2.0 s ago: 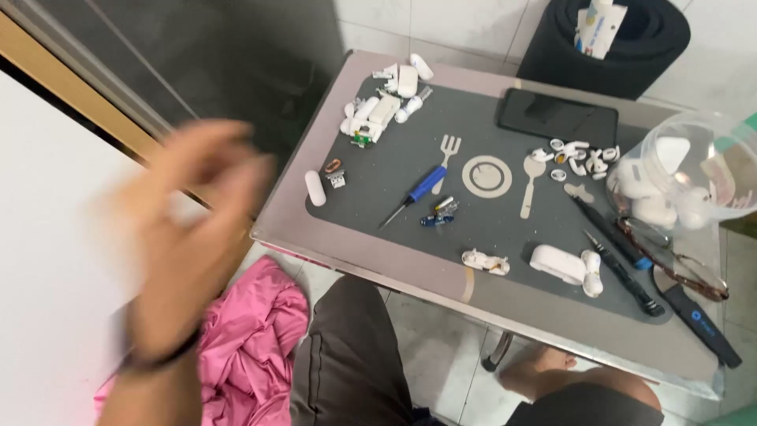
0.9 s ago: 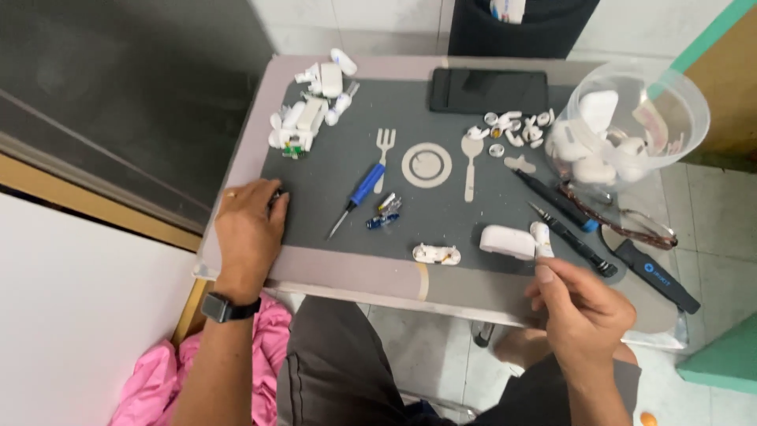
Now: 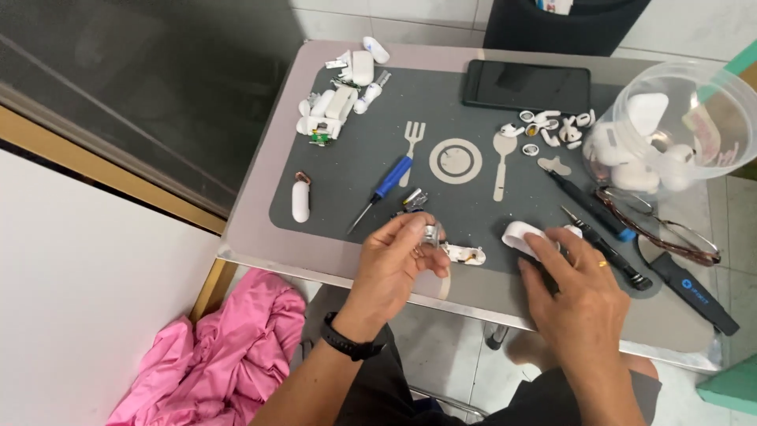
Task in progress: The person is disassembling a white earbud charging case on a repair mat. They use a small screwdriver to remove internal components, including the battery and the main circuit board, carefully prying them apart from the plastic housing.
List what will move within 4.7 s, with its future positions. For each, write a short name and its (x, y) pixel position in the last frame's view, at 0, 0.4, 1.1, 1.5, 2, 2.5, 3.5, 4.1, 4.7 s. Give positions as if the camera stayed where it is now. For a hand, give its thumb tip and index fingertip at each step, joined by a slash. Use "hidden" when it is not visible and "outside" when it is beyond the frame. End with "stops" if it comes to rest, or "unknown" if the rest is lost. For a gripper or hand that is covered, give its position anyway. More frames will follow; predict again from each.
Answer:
small metal hinge: (431, 234) (433, 231) (422, 238) (438, 243) (438, 241) (404, 215) (419, 234) (439, 254) (440, 248)
white charging case outer shell: (524, 238) (530, 240) (542, 248) (539, 253) (542, 253) (546, 249) (527, 258) stops
left hand: (420, 223)/(434, 227) (430, 238)/(435, 225) (431, 248)/(435, 218) (437, 250)/(439, 223) (439, 247)/(440, 233) (401, 224)/(412, 200) (415, 242)/(431, 231) (443, 261)/(446, 234) (442, 262)/(436, 226)
right hand: (531, 255)/(530, 237) (537, 247)/(542, 228) (537, 260)/(546, 249) (539, 258)/(548, 245) (543, 259)/(550, 246) (544, 261)/(553, 239) (496, 280)/(511, 266) (448, 254)/(448, 241) (453, 254)/(447, 242)

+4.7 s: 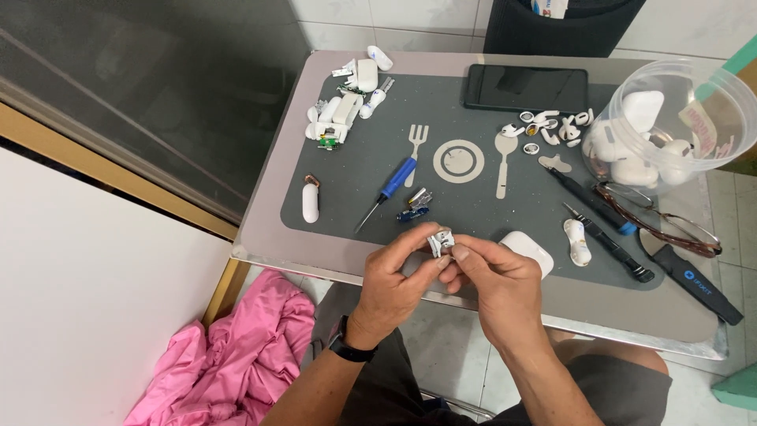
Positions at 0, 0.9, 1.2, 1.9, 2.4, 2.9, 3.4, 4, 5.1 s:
small metal hinge: (441, 243) (439, 243) (441, 246) (444, 246) (442, 248) (443, 247) (444, 248) (434, 252) (429, 256)
left hand: (445, 258)/(438, 223) (443, 257)/(439, 232) (441, 258)/(444, 239) (437, 254)/(441, 238) (439, 256)/(441, 238) (440, 257)/(437, 235) (441, 253)/(441, 239) (431, 238)/(427, 261) (433, 235)/(431, 253)
right hand: (455, 251)/(449, 239) (455, 250)/(449, 240) (451, 253)/(447, 242) (452, 254)/(445, 247) (449, 253)/(443, 250) (452, 251)/(444, 249) (451, 253)/(444, 250) (442, 268)/(445, 239) (434, 268)/(436, 255)

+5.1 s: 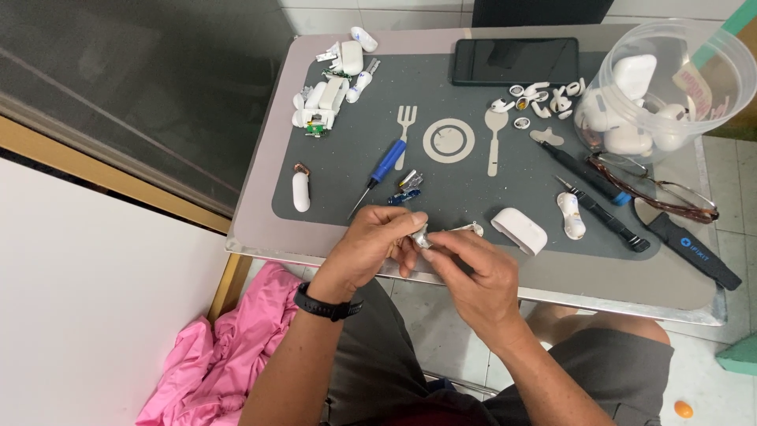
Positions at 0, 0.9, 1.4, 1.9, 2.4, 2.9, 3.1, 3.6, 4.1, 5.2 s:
small metal hinge: (420, 238) (432, 229) (434, 234) (438, 232) (433, 236) (434, 236) (435, 237) (434, 203) (484, 197) (484, 197)
white oval case lid: (300, 192) (300, 192) (300, 192) (300, 192) (300, 192) (300, 192) (300, 192) (300, 192) (297, 189) (328, 203)
left hand: (423, 217)/(422, 235) (424, 227)/(434, 231) (426, 228)/(433, 242) (426, 230)/(433, 241) (427, 238)/(428, 224) (426, 238)/(426, 227) (427, 238)/(426, 226) (425, 210)/(429, 196) (304, 200)/(289, 183) (308, 196)/(317, 179)
right hand: (425, 250)/(426, 237) (432, 253)/(438, 221) (428, 254)/(437, 223) (431, 250)/(440, 223) (431, 248)/(434, 231) (432, 249)/(436, 232) (431, 249)/(435, 232) (581, 265)/(575, 254) (576, 265)/(573, 259) (586, 228)/(582, 217)

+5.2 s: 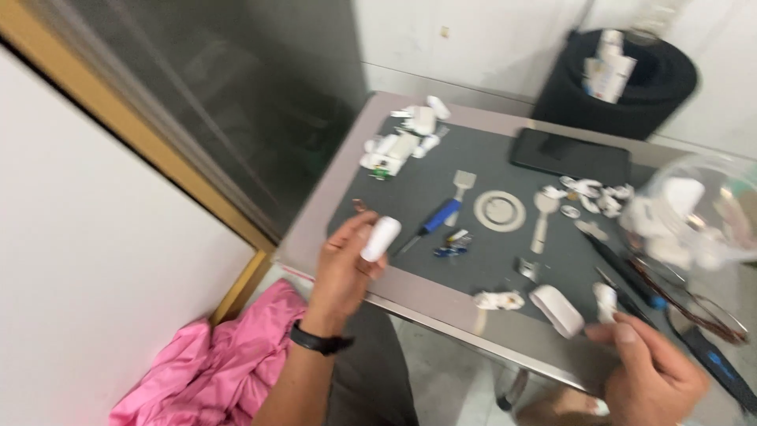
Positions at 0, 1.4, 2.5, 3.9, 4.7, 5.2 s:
white charging case outer shell: (556, 311) (556, 311) (556, 311) (572, 307) stops
silver battery with yellow tape: (457, 238) (457, 238) (457, 238) (457, 238) (466, 245) (473, 251)
left hand: (369, 229)/(378, 216) (362, 212)/(361, 211) (421, 257)/(427, 244) (498, 303)/(507, 292) (475, 221)/(473, 212) (468, 249)/(477, 237)
right hand: (622, 321)/(619, 310) (608, 311)/(602, 304) (613, 310)/(606, 302) (580, 311)/(587, 303) (629, 328)/(629, 326) (660, 338)/(630, 367)

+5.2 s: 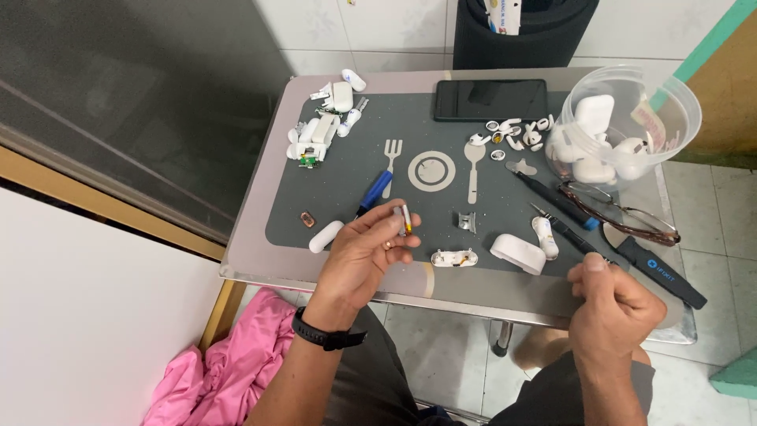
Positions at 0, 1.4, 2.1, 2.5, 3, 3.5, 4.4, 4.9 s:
white inner plastic frame: (454, 258) (454, 258) (454, 258) (454, 258) (449, 255) (446, 252) (433, 267) (434, 266)
silver battery with yellow tape: (403, 219) (451, 274) (412, 242) (406, 237) (411, 242) (409, 240) (407, 238) (402, 236)
left hand: (397, 219)/(408, 204) (437, 273)/(442, 252) (409, 251)/(405, 234) (398, 247)/(392, 240) (402, 244)/(398, 238) (396, 243)/(401, 236) (402, 248)/(398, 226) (398, 244)/(391, 223)
right hand: (596, 258)/(575, 292) (459, 293)/(462, 274) (523, 323)/(527, 300) (494, 288)/(497, 261) (460, 267)/(458, 248) (453, 278)/(457, 250) (438, 273)/(445, 246) (442, 271)/(446, 250)

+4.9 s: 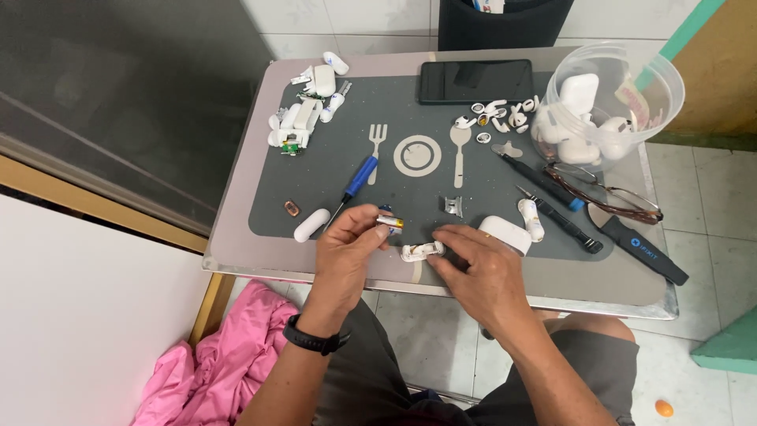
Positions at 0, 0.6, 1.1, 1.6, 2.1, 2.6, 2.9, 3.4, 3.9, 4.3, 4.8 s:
silver battery with yellow tape: (389, 221) (377, 212) (381, 215) (388, 223) (385, 229) (392, 212) (400, 217) (424, 237) stops
left hand: (386, 230)/(378, 208) (379, 225)/(371, 195) (385, 233)/(373, 197) (391, 239)/(378, 205) (397, 245)/(390, 203) (387, 223)/(388, 199) (392, 226)/(395, 202) (418, 244)/(433, 222) (417, 247)/(433, 229) (417, 244)/(431, 231) (414, 253)/(426, 228)

